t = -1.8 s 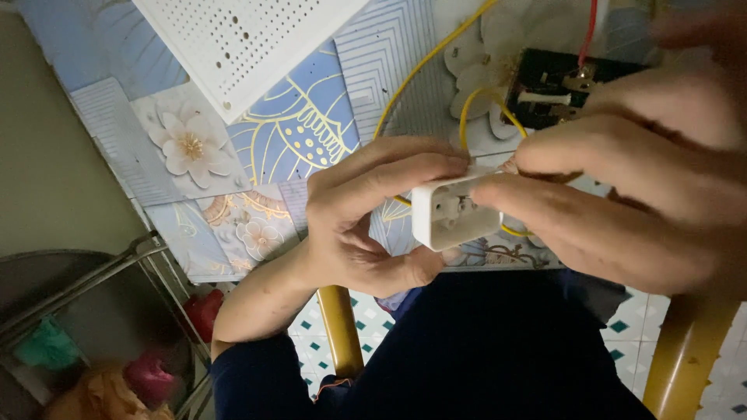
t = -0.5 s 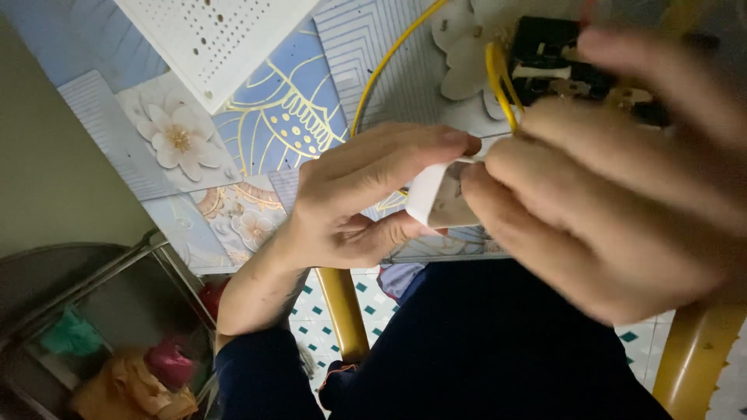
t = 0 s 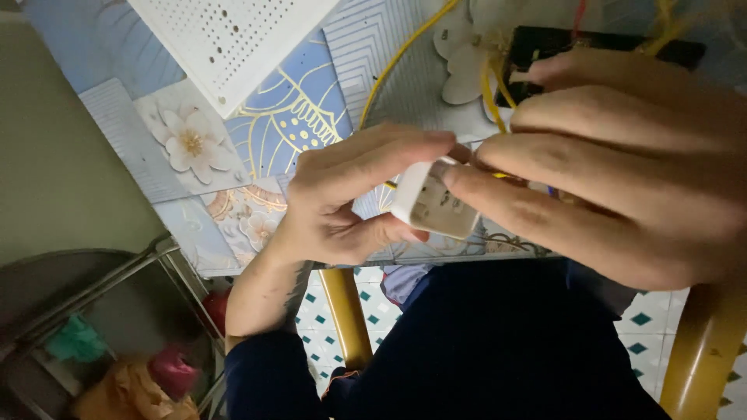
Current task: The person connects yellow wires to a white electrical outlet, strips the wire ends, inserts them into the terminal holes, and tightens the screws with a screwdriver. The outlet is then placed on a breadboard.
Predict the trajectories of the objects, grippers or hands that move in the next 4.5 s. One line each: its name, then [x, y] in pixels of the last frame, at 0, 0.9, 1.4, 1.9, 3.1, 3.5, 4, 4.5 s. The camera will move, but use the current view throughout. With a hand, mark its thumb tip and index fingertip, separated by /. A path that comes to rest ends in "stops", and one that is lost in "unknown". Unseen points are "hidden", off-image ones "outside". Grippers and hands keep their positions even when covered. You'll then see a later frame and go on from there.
white electrical outlet: [435, 201] [438, 210] [447, 195] [443, 184] [428, 194] [446, 166] [435, 166] [421, 156]
yellow wire lead: [488, 82] [487, 71] [484, 79] [483, 59] [484, 73] [494, 60] [499, 79] [486, 92]
left hand: [428, 238]/[435, 151] [410, 230]/[439, 160] [429, 221]/[450, 155] [442, 213]/[452, 139] [416, 219]/[439, 144] [443, 190]/[448, 116] [461, 207]/[441, 120] [446, 198]/[434, 109]
right hand: [484, 216]/[468, 176] [486, 202]/[474, 172] [500, 201]/[491, 179] [467, 155]/[504, 160] [474, 160]/[476, 166] [492, 123]/[481, 138] [495, 101]/[502, 134] [461, 150]/[470, 147]

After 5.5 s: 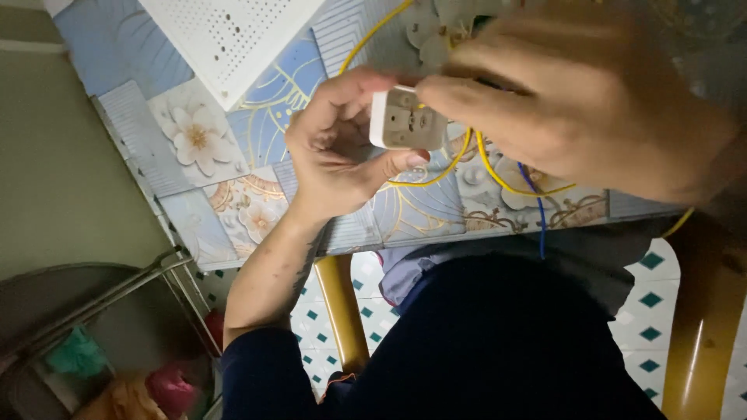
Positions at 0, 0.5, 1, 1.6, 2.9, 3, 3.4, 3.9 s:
white electrical outlet: [407, 119] [405, 144] [411, 145] [410, 168] [423, 162] [383, 147] [254, 56] [268, 70]
yellow wire lead: [453, 37] [445, 52] [429, 121] [443, 54] [449, 40] [446, 52] outside outside
left hand: [422, 159]/[391, 87] [423, 181]/[396, 113] [426, 185]/[390, 121] [438, 193]/[394, 134] [429, 198]/[401, 129] [382, 182]/[347, 107] [269, 67]/[250, 20] [321, 60]/[262, 26]
right hand: [436, 77]/[454, 99] [437, 86]/[448, 111] [419, 147]/[422, 110] [407, 151]/[416, 119] [426, 118]/[433, 112] [539, 15]/outside outside outside

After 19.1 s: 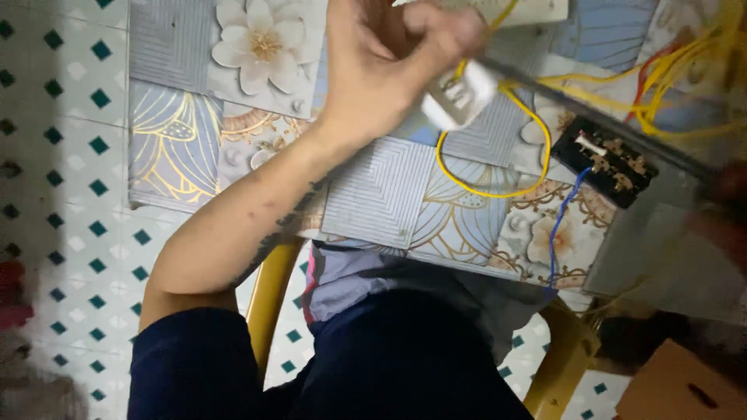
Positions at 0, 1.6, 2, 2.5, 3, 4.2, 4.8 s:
white electrical outlet: [460, 94] [475, 55] [420, 6] outside outside [460, 42] [453, 55]
yellow wire lead: [505, 14] [527, 50] outside outside outside outside outside
long screwdriver with red and black handle: [654, 148] outside [604, 99] [599, 108] [600, 103] [557, 148] [583, 159]
left hand: [466, 24]/outside outside/[486, 12] outside outside outside outside/[479, 20] outside/[468, 30]
right hand: [675, 218]/[696, 198] [582, 51]/[589, 42] [623, 130]/[641, 87] [642, 138]/[632, 106] [656, 128]/[642, 105] [588, 208]/[582, 160] [612, 212]/[596, 163]

